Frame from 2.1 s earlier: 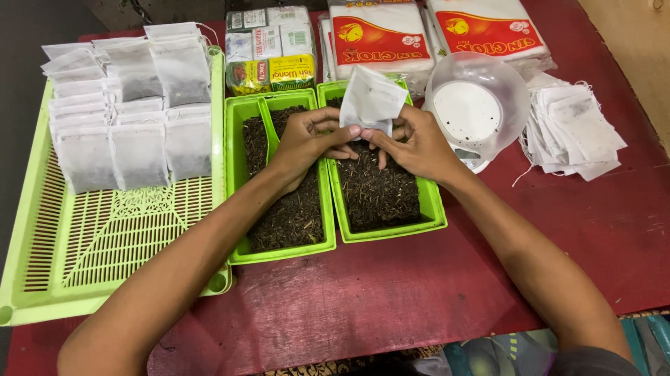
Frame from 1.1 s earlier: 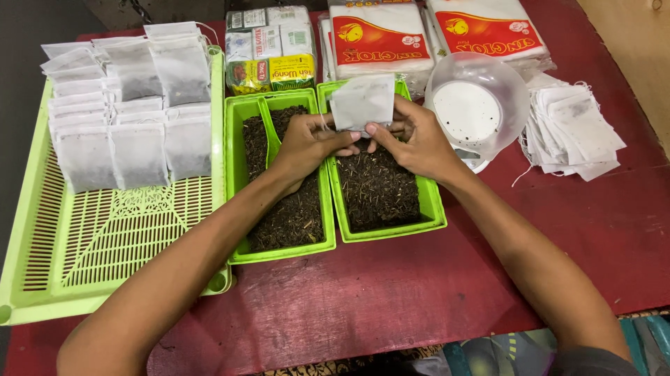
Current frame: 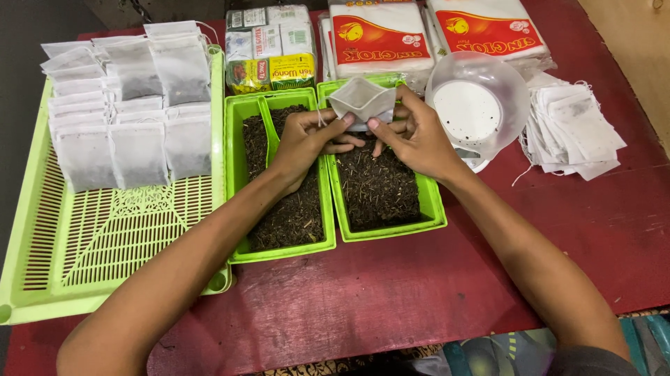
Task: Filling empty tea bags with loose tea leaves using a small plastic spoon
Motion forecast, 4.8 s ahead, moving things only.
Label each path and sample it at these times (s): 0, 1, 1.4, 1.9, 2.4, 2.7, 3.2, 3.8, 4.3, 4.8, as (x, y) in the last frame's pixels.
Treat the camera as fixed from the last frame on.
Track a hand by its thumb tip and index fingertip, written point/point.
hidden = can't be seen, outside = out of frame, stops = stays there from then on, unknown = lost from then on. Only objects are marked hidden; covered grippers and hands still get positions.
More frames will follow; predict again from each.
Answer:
white drawstring tea bag: (362, 103) (364, 109) (365, 102) (377, 100) (357, 119) (361, 128) (365, 110) (367, 107) (363, 121) (371, 103)
left hand: (352, 123)/(357, 111) (355, 121)/(359, 122) (357, 125)/(359, 119) (359, 129)/(359, 117) (347, 128)/(347, 113) (355, 133)/(358, 114) (355, 120)/(356, 120) (362, 127)/(363, 120) (358, 144)/(359, 127) (359, 117)/(361, 118)
right hand: (375, 125)/(372, 104) (375, 131)/(367, 120) (386, 114)/(369, 105) (377, 123)/(369, 114) (373, 133)/(369, 114) (373, 140)/(367, 116) (374, 123)/(361, 118) (383, 115)/(368, 113) (372, 131)/(366, 121) (378, 130)/(369, 117)

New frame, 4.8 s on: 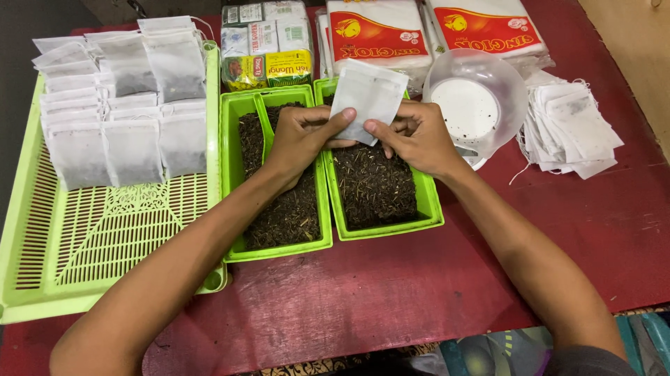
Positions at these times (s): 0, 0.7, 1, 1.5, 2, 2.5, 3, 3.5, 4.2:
white drawstring tea bag: (367, 100) (371, 103) (370, 111) (359, 118) (350, 103) (343, 102) (338, 103) stops
green plastic spoon: hidden hidden hidden (388, 134) (388, 134) (387, 130) (398, 106) (398, 91) (391, 94)
left hand: (355, 115)/(358, 115) (347, 121)/(342, 94) (361, 131)/(346, 111) (347, 114)/(346, 108) (333, 98)/(331, 87) (331, 95)/(327, 83) (324, 89)/(323, 81) stops
right hand: (375, 127)/(366, 115) (375, 125)/(370, 116) (369, 134)/(373, 118) (378, 117)/(378, 108) (389, 103)/(397, 78) (385, 115)/(378, 97) (405, 98)/(404, 92) (404, 92)/(410, 79) (399, 92)/(407, 81)

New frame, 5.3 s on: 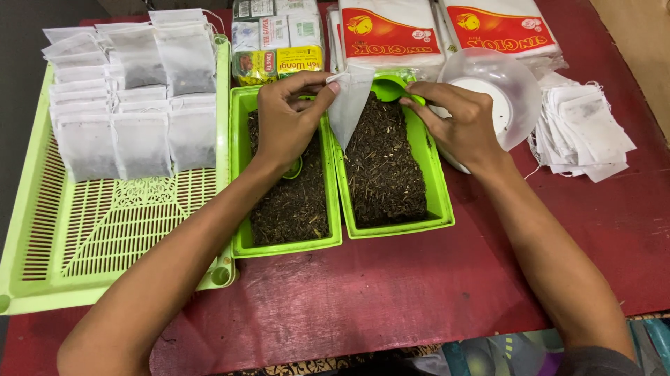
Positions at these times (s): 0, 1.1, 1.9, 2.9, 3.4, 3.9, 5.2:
white drawstring tea bag: (350, 102) (348, 101) (346, 98) (349, 98) (350, 100) (353, 101) (372, 152)
green plastic spoon: (401, 92) (400, 90) (399, 95) (410, 97) (413, 100) (422, 86) (417, 115)
left hand: (336, 88)/(336, 78) (333, 85)/(332, 75) (332, 84)/(333, 76) (336, 85)/(335, 73) (336, 85)/(336, 76) (341, 88)/(339, 78) (384, 148)/(385, 136)
right hand: (403, 107)/(407, 90) (407, 98)/(416, 83) (402, 103)/(410, 90) (418, 93)/(432, 94) (420, 93)/(431, 93) (433, 77)/(444, 80) (422, 114)/(429, 100)

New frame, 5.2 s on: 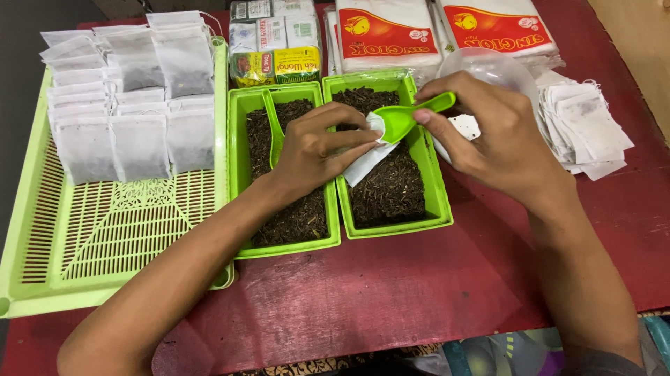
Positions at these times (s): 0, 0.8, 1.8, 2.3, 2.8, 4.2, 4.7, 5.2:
white drawstring tea bag: (368, 153) (360, 129) (336, 94) stops
green plastic spoon: (410, 115) (395, 108) (422, 124) (393, 187) (391, 202) (387, 170) (391, 140) (402, 127)
left hand: (380, 148)/(381, 137) (370, 121)/(357, 113) (321, 75)/(321, 66) stops
right hand: (417, 114)/(424, 100) (401, 123)/(400, 111) (424, 95)/(437, 97) (393, 177)/(401, 167) (392, 192)/(385, 191) (395, 173)/(387, 170) (400, 143)/(393, 140) (409, 130)/(401, 126)

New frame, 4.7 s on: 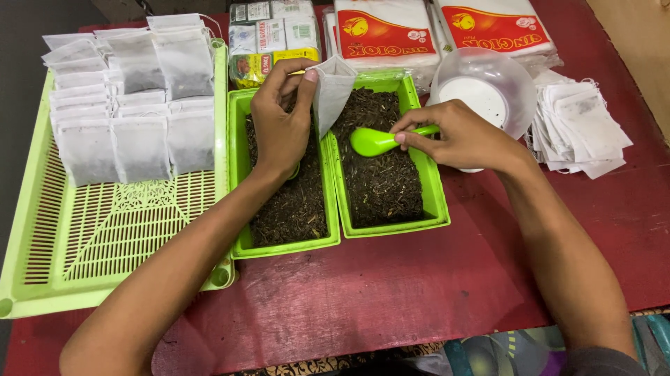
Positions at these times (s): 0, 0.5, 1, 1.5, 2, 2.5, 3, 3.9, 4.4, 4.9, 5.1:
white drawstring tea bag: (332, 93) (334, 90) (334, 91) (334, 93) (335, 92) (319, 78) (322, 81) (325, 82) (323, 81) (331, 87) (337, 95)
green plastic spoon: (389, 139) (400, 126) (428, 191) (402, 172) (390, 139) (384, 120) (374, 128) (386, 106) (371, 122) (392, 111) (394, 120)
left hand: (315, 73)/(317, 68) (314, 73)/(316, 68) (316, 74)/(318, 72) (317, 74)/(319, 72) (317, 73)/(319, 73) (299, 66)/(299, 66) (303, 69)/(305, 68) (307, 68)/(307, 66) (305, 69)/(306, 65) (319, 74)/(312, 68) (324, 80)/(314, 71)
right hand: (398, 142)/(391, 139) (407, 129)/(399, 125) (433, 199)/(429, 193) (408, 181)/(404, 172) (396, 150)/(393, 137) (391, 127)/(388, 118) (378, 137)/(375, 128) (393, 113)/(385, 90) (376, 129)/(363, 105) (395, 119)/(392, 97) (395, 126)/(394, 112)

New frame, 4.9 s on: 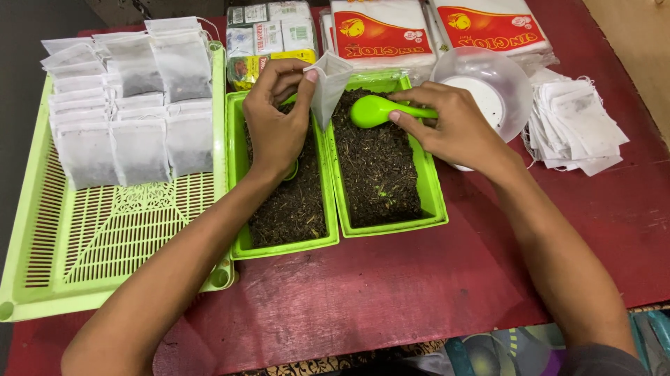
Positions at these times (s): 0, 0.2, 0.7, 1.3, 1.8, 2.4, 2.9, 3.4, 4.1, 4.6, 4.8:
white drawstring tea bag: (329, 88) (334, 96) (334, 94) (336, 96) (337, 98) (339, 98) (339, 99) (340, 99) (357, 112) (357, 118) (360, 127)
green plastic spoon: (389, 111) (391, 120) (384, 170) (385, 175) (385, 176) (382, 171) (383, 175) (381, 173) (407, 141) (441, 92) (439, 89)
left hand: (317, 75)/(309, 69) (321, 81)/(312, 73) (322, 79)/(319, 71) (324, 80)/(320, 73) (325, 82)/(322, 73) (326, 82)/(323, 75) (326, 82)/(324, 76) (327, 83)/(324, 75) (348, 100)/(346, 88) (354, 107)/(353, 94) (362, 112)/(359, 105)
right hand: (393, 119)/(389, 97) (393, 126)/(392, 112) (386, 180)/(384, 168) (392, 185)/(386, 176) (398, 186)/(389, 179) (394, 181)/(390, 171) (395, 183)/(391, 177) (393, 185)/(386, 171) (416, 153)/(416, 134) (442, 105)/(465, 79) (439, 98)/(463, 78)

